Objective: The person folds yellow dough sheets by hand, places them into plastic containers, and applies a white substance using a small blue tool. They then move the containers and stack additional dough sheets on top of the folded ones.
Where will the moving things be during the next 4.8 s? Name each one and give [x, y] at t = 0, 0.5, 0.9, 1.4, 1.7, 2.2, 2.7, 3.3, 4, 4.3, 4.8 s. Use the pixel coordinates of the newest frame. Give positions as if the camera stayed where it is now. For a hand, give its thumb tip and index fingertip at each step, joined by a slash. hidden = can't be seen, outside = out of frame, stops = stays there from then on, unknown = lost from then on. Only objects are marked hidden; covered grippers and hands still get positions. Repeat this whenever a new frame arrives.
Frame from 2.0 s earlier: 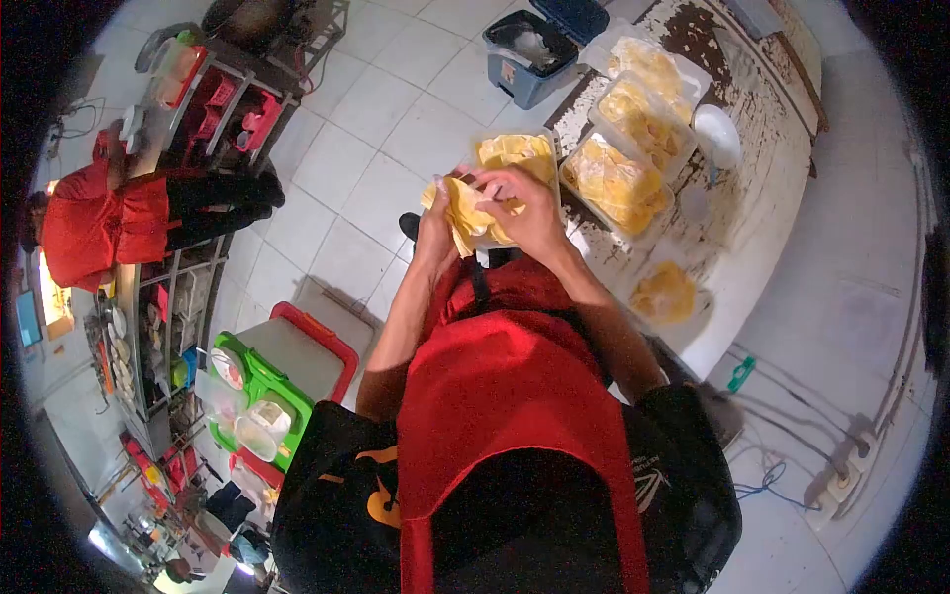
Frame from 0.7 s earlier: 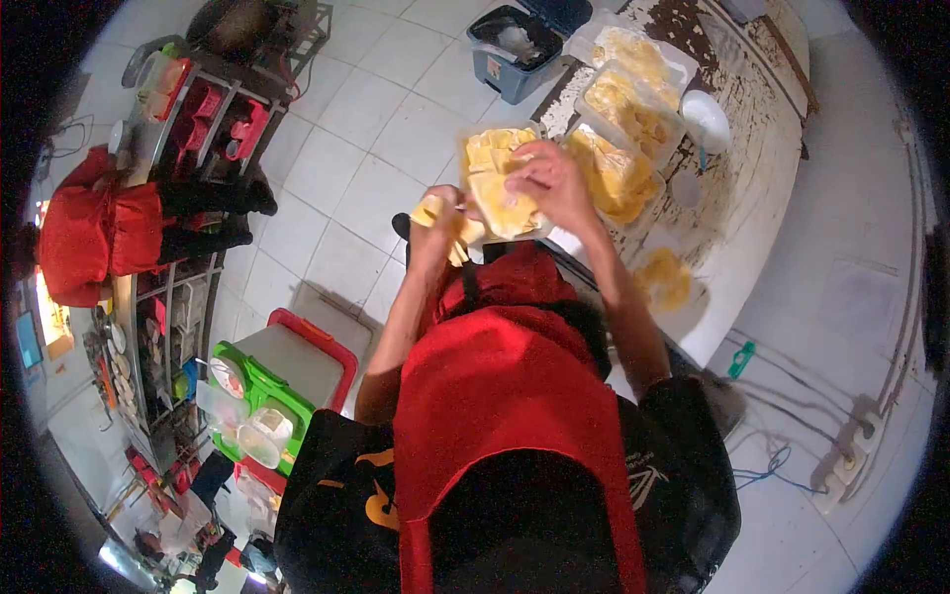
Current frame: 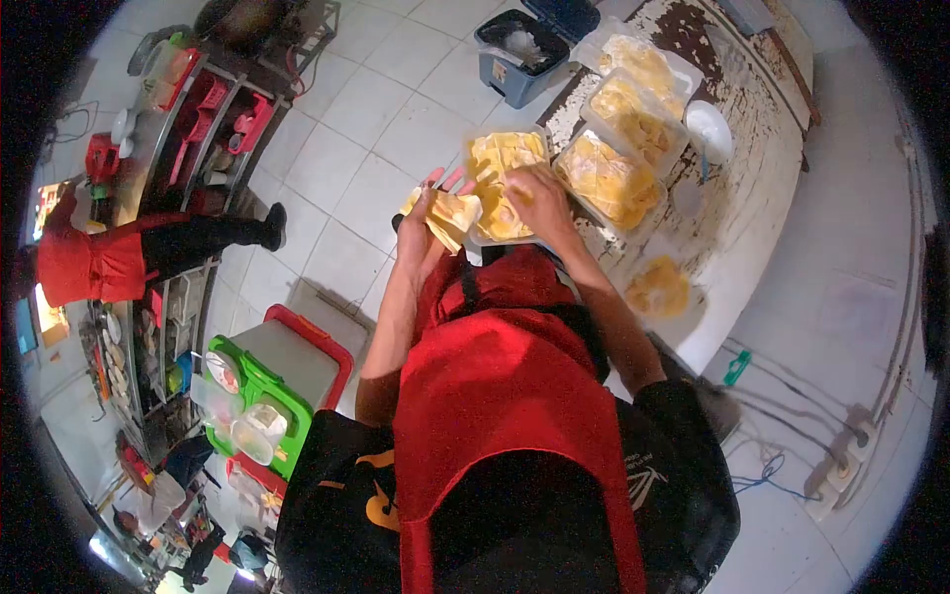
stack of yellow dough sheets: [445, 215] [487, 217] [511, 214] [518, 222] [506, 207] [506, 199] [494, 201] [470, 222] [465, 216] [473, 216] [479, 219]
left hand: [426, 186]/[444, 169] [483, 177]/[510, 163] [495, 178]/[521, 170] [531, 205]/[525, 191] [521, 200]/[516, 187] [530, 199]/[521, 188] [509, 185]/[506, 177] [482, 195]/[491, 197] [450, 186]/[476, 168] [454, 180]/[482, 164] [465, 189]/[484, 183]
right hand: [514, 189]/[515, 176] [510, 209]/[516, 188] [528, 213]/[532, 197] [602, 201]/[614, 189] [664, 202]/[680, 198] [584, 206]/[589, 176] [542, 203]/[548, 173] [540, 201]/[543, 182] [494, 203]/[495, 183] [492, 215]/[489, 193] [499, 219]/[499, 199]

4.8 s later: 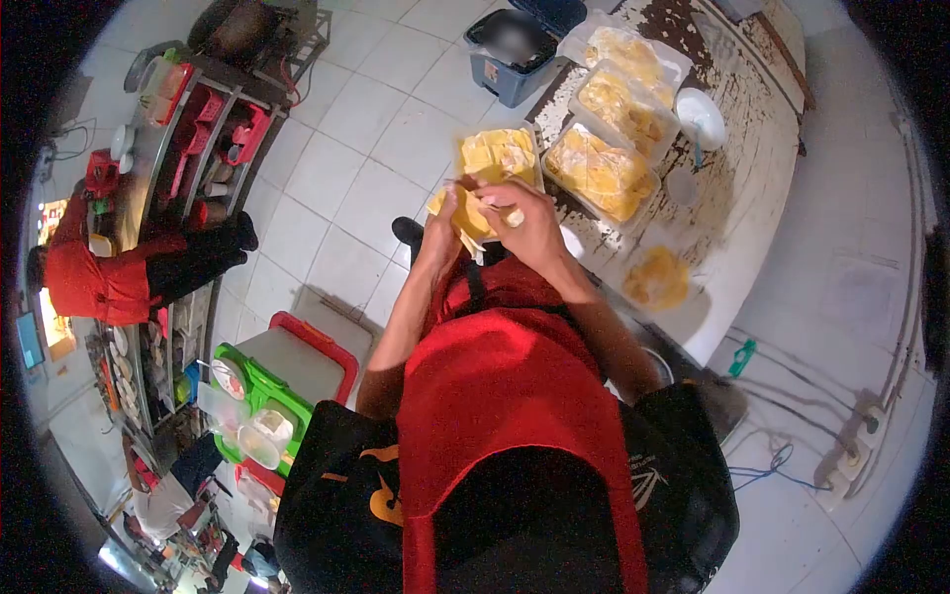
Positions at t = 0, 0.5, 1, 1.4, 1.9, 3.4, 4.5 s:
stack of yellow dough sheets: [468, 215] [459, 201] [437, 196] [428, 216] [367, 190] [493, 180] [517, 201]
folded yellow dough sheet: hidden [487, 213] [461, 229] [492, 224] [497, 206] hidden hidden
left hand: [452, 186]/[472, 180] [478, 203]/[471, 188] [456, 194]/[466, 181] [440, 199]/[450, 198] [371, 164]/[383, 161] [497, 167]/[500, 162] [515, 190]/[521, 186]
right hand: [486, 214]/[485, 194] [486, 204]/[483, 173] [479, 197]/[488, 177] [501, 213]/[511, 200] [511, 194]/[510, 180] [519, 176]/[533, 153] [531, 186]/[537, 162]

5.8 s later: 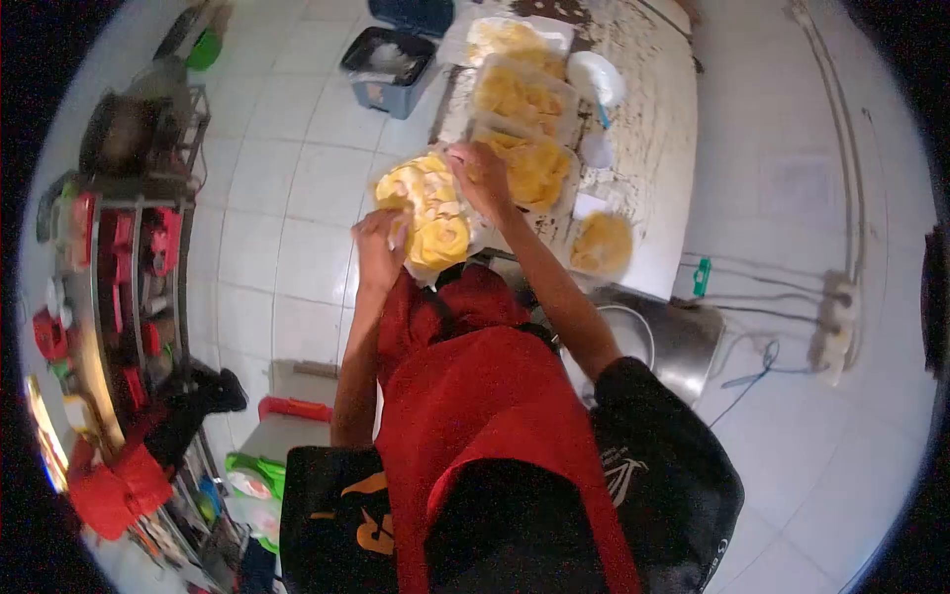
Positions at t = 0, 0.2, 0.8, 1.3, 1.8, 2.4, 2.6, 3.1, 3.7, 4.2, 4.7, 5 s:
small blue plastic spoon: [601, 111] [601, 111] [611, 108] [522, 130] [450, 177] [481, 233] [488, 234] [629, 100] [616, 136] [484, 209] [496, 140] [614, 96]
left hand: [403, 227]/[403, 214] [400, 235]/[400, 221] [395, 235]/[395, 221] [376, 243]/[371, 231] [370, 247]/[366, 235] [372, 246]/[368, 234] [388, 248]/[385, 233] [467, 271]/[465, 252] [456, 270]/[448, 256] [432, 263]/[431, 255] [410, 264]/[409, 250] [412, 262]/[412, 251]
right hand: [454, 164]/[456, 152] [575, 151]/[578, 146] [614, 110]/[611, 115] [566, 140]/[560, 140] [461, 184]/[463, 178] [505, 227]/[508, 221] [514, 225]/[514, 222] [637, 97]/[636, 99] [641, 139]/[632, 137] [506, 210]/[505, 203] [532, 148]/[529, 148] [639, 106]/[629, 107]

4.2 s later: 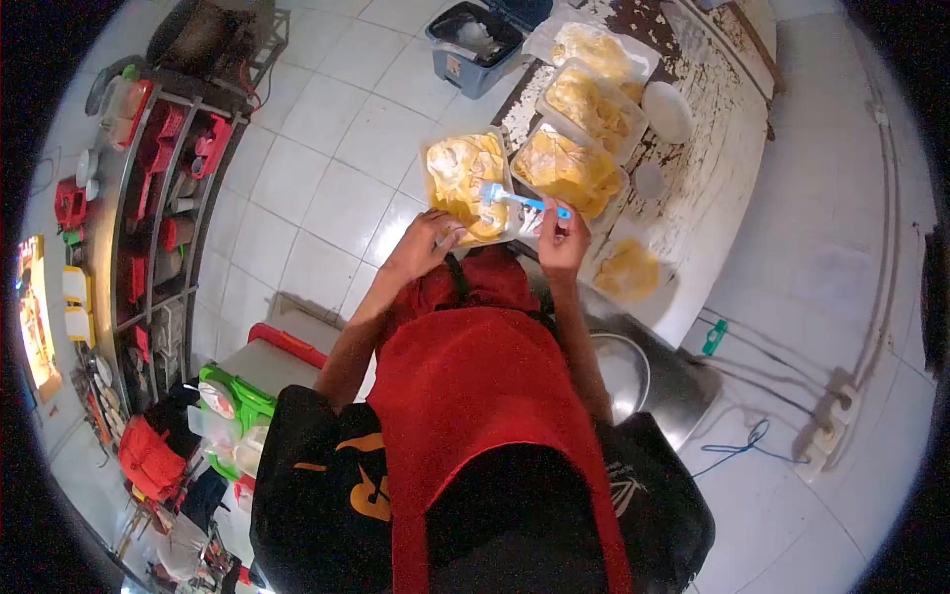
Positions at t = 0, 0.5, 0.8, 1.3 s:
small blue plastic spoon: [525, 202] [556, 140] [682, 134] [662, 157]
left hand: [460, 236]/[462, 228] [439, 230]/[442, 217] [441, 228]/[445, 218] [440, 233]/[446, 224]
right hand: [547, 206]/[548, 200] [589, 154]/[586, 154] [702, 149]/[693, 147] [650, 275]/[654, 281]

